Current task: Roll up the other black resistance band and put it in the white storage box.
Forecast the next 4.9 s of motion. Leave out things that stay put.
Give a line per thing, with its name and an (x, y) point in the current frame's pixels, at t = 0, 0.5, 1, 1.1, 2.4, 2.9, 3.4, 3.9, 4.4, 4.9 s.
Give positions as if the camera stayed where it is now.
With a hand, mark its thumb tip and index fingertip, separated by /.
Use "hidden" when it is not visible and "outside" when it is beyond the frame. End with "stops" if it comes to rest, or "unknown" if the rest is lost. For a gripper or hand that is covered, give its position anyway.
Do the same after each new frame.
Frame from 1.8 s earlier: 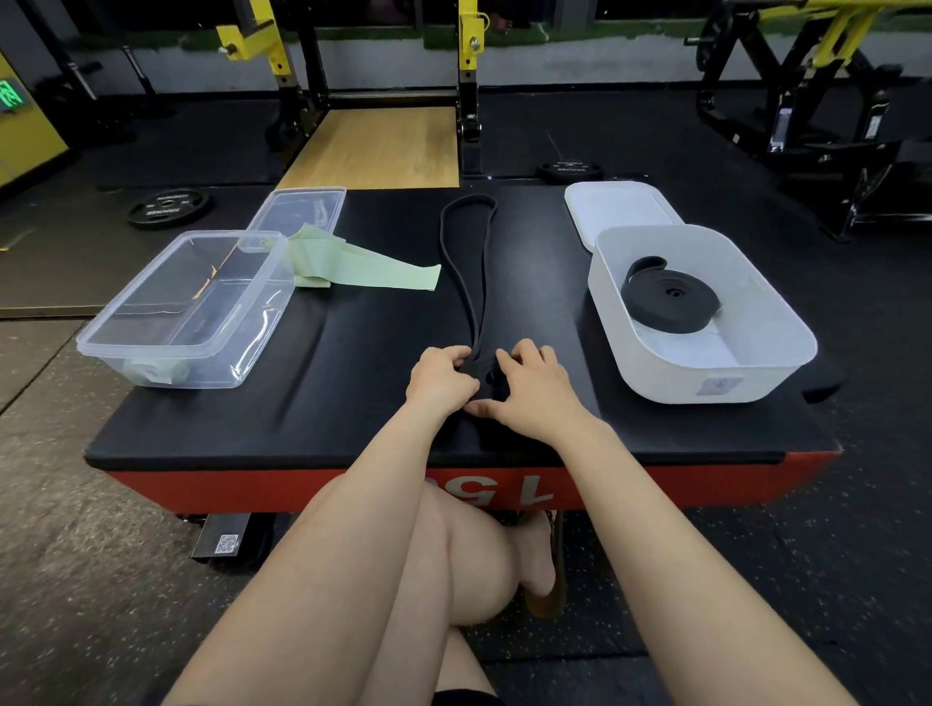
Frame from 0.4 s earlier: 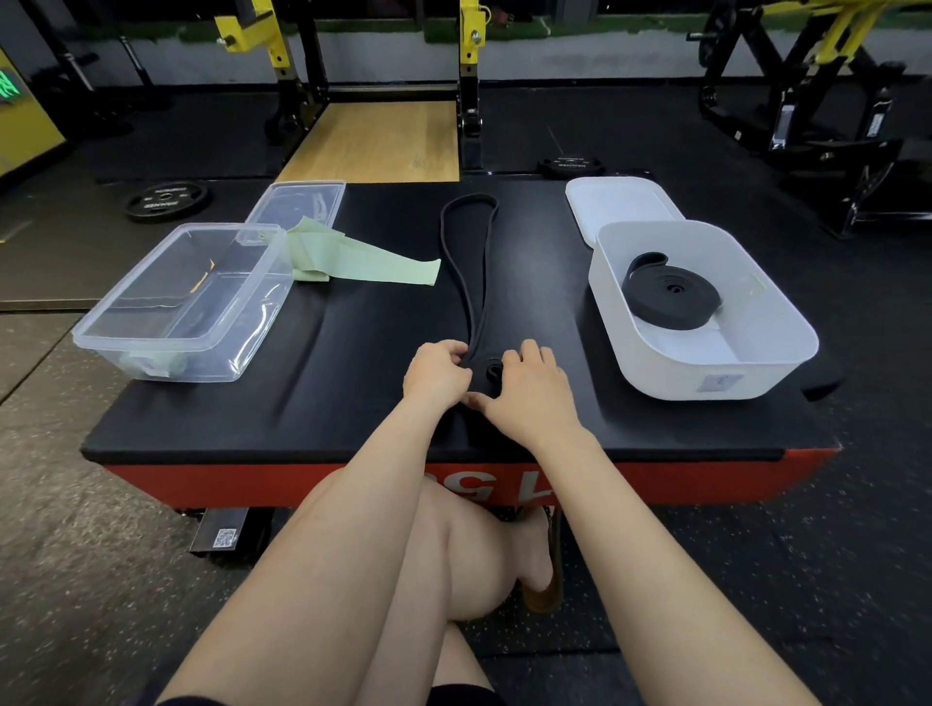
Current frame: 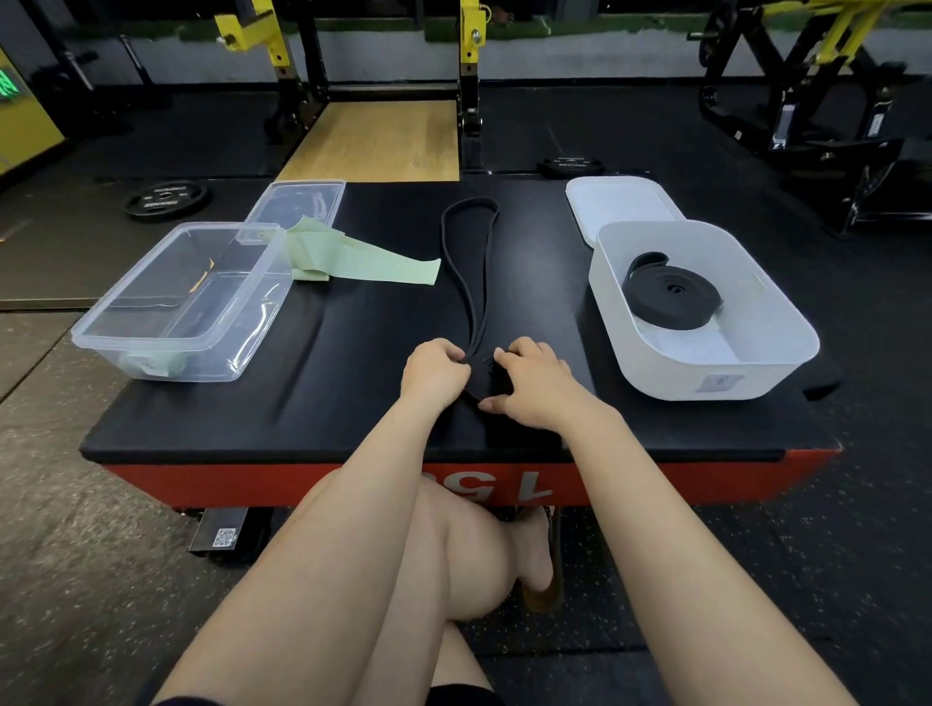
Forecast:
right hand: (476, 398)/(493, 345) (481, 400)/(500, 340) (465, 390)/(504, 344) (467, 391)/(500, 342) (462, 380)/(515, 346) (470, 397)/(496, 335) (478, 405)/(491, 335) (465, 383)/(503, 346) (473, 398)/(492, 345) (478, 396)/(510, 346)

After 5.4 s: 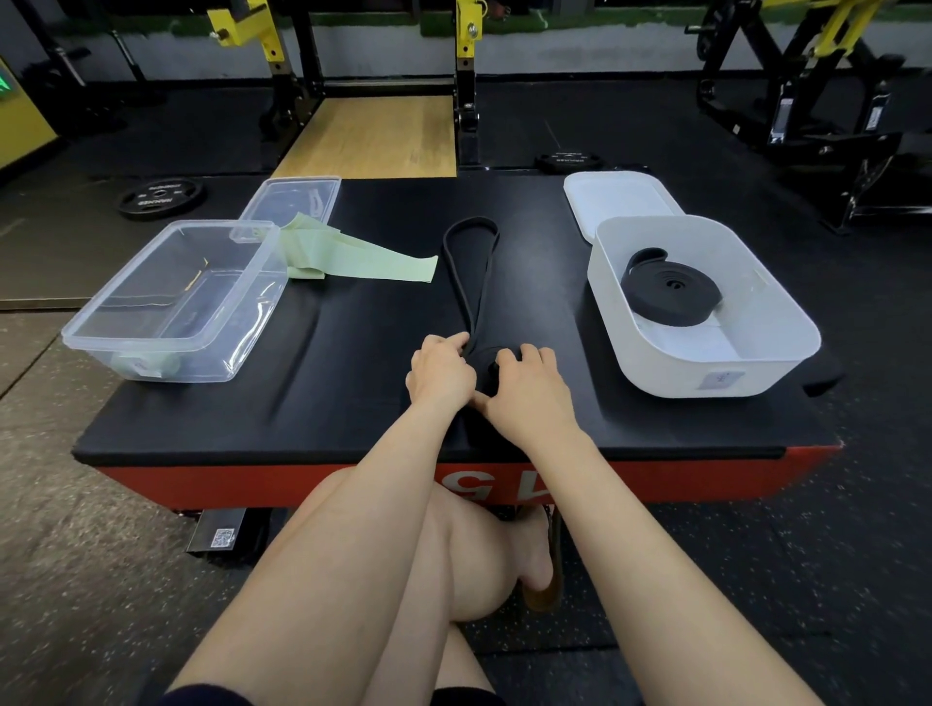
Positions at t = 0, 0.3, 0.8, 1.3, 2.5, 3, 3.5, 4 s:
left hand: (451, 361)/(464, 329) (449, 370)/(469, 336) (464, 361)/(461, 348) (461, 362)/(459, 348) (458, 368)/(459, 339) (462, 363)/(459, 342) (461, 355)/(457, 332) (469, 366)/(461, 344)
right hand: (466, 384)/(501, 352) (468, 395)/(496, 353) (485, 407)/(485, 353) (474, 398)/(488, 348) (494, 401)/(480, 357) (464, 390)/(481, 359) (473, 383)/(484, 364) (481, 396)/(484, 369)

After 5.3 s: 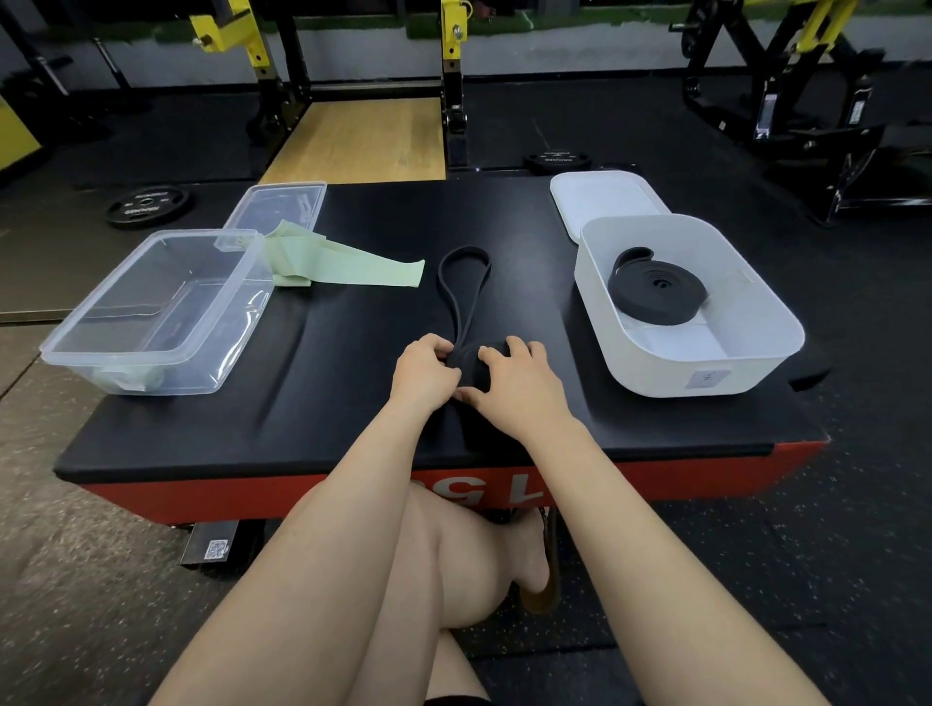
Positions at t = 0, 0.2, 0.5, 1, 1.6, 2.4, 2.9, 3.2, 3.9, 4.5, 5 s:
right hand: (456, 381)/(484, 345) (460, 391)/(477, 346) (471, 406)/(471, 354) (472, 403)/(470, 355) (457, 389)/(472, 355) (470, 410)/(466, 367) (456, 390)/(472, 364) (461, 394)/(470, 367) (472, 403)/(473, 357) (464, 388)/(483, 347) (478, 403)/(476, 356)

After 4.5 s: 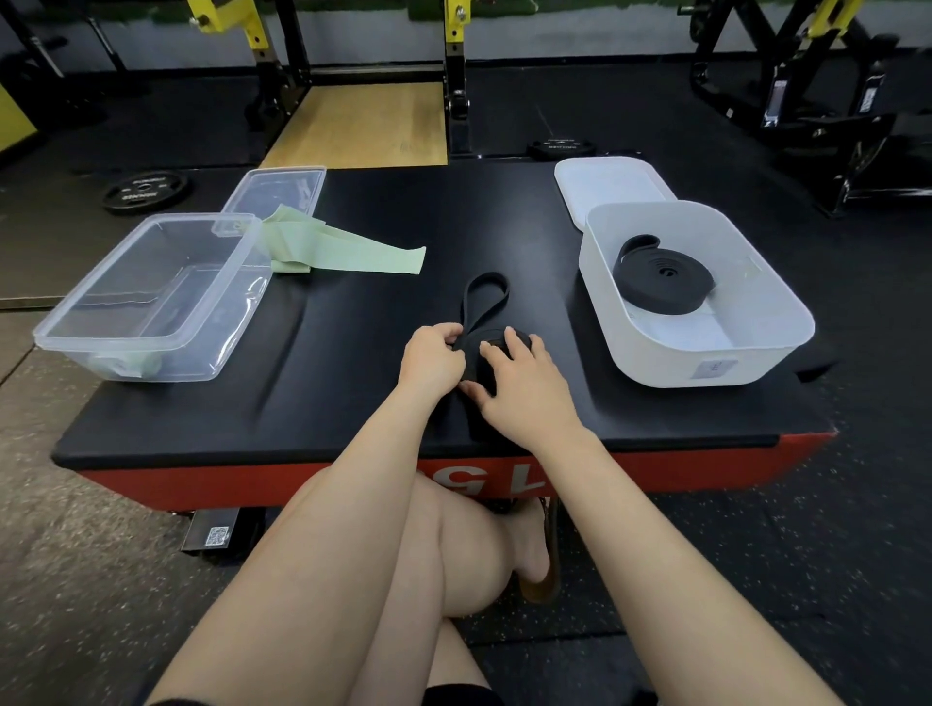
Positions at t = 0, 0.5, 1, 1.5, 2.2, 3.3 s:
right hand: (465, 377)/(485, 335) (480, 391)/(478, 345) (461, 379)/(497, 332) (475, 387)/(489, 337) (469, 379)/(493, 336) (474, 388)/(487, 344)

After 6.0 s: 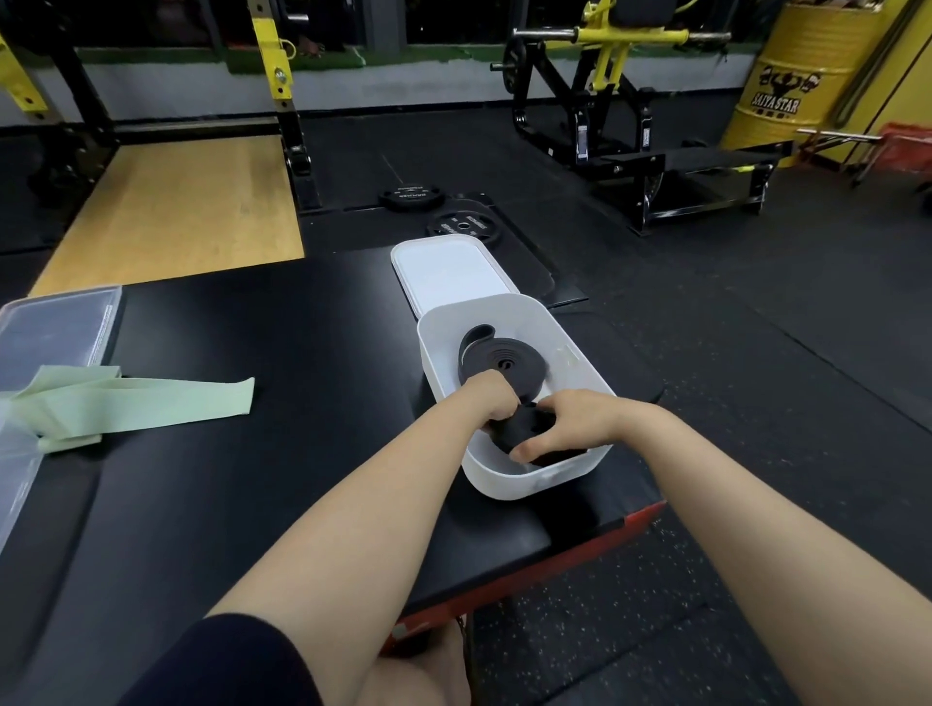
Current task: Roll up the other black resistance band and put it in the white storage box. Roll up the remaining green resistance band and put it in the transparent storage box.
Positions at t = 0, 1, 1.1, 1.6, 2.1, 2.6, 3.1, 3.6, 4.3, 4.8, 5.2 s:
light green resistance band: (140, 403) (140, 403) (140, 403) (140, 403) (140, 403) (140, 403) (155, 397) (122, 395) (62, 379) (123, 452) (148, 447)
left hand: (499, 411)/(507, 414) (484, 402)/(494, 399) (480, 402)/(490, 400) (484, 404)/(491, 409) (322, 410)/(315, 366) (127, 448)/(126, 419) (179, 419)/(184, 395) (167, 398)/(168, 358) (51, 334)/(70, 320) (62, 377)/(86, 355) (97, 342)/(120, 317)
right hand: (512, 459)/(526, 444) (503, 472)/(528, 419) (504, 472)/(528, 416) (500, 469)/(520, 423) (406, 422)/(417, 350) (218, 429)/(232, 375) (235, 394)/(266, 393) (206, 381)/(189, 378) (119, 354)/(100, 347) (87, 309)/(59, 300) (169, 302)/(157, 287)

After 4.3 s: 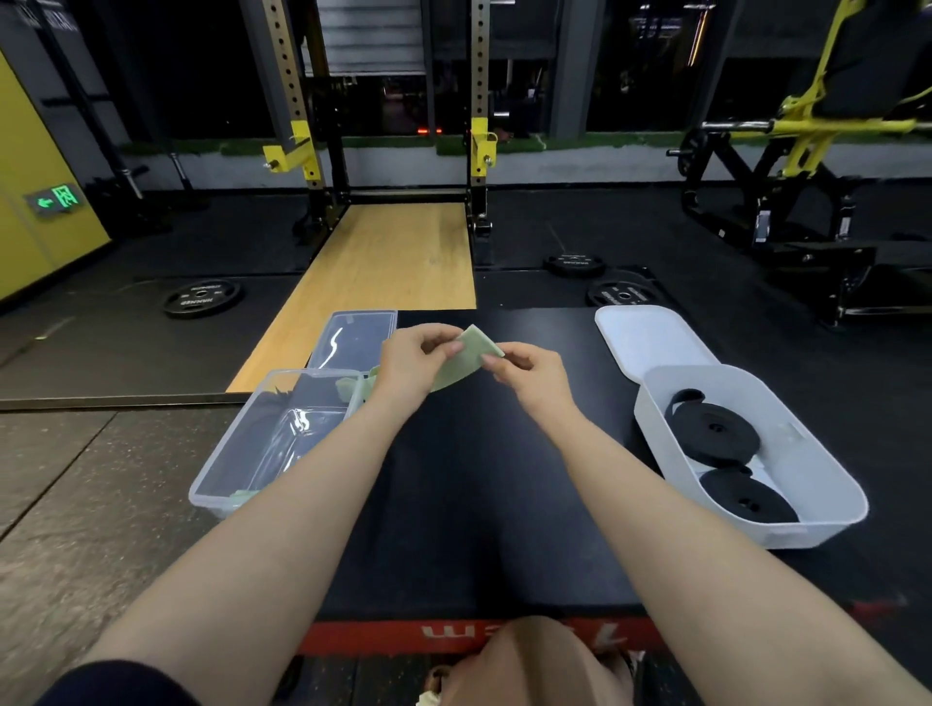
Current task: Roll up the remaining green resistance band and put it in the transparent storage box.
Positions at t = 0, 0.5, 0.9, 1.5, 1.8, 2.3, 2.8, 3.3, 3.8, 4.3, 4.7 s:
light green resistance band: (450, 367) (497, 419) (528, 418) (563, 472) (532, 445) (518, 459) (518, 477) (519, 468) stops
left hand: (457, 338)/(464, 332) (477, 365)/(486, 355) (522, 348)/(529, 336) (550, 340)/(555, 339) (519, 346)/(520, 341) (492, 368)/(492, 362) (488, 385)/(485, 373) (497, 438)/(497, 412) (524, 536)/(521, 495) (519, 552)/(521, 549) (522, 540)/(520, 539)
right hand: (484, 358)/(478, 351) (505, 328)/(499, 321) (564, 332)/(554, 321) (590, 338)/(591, 332) (552, 344)/(551, 340) (521, 366)/(523, 363) (522, 384)/(521, 378) (529, 441)/(523, 437) (540, 525)/(530, 497) (545, 552)/(538, 533) (547, 541)/(541, 543)

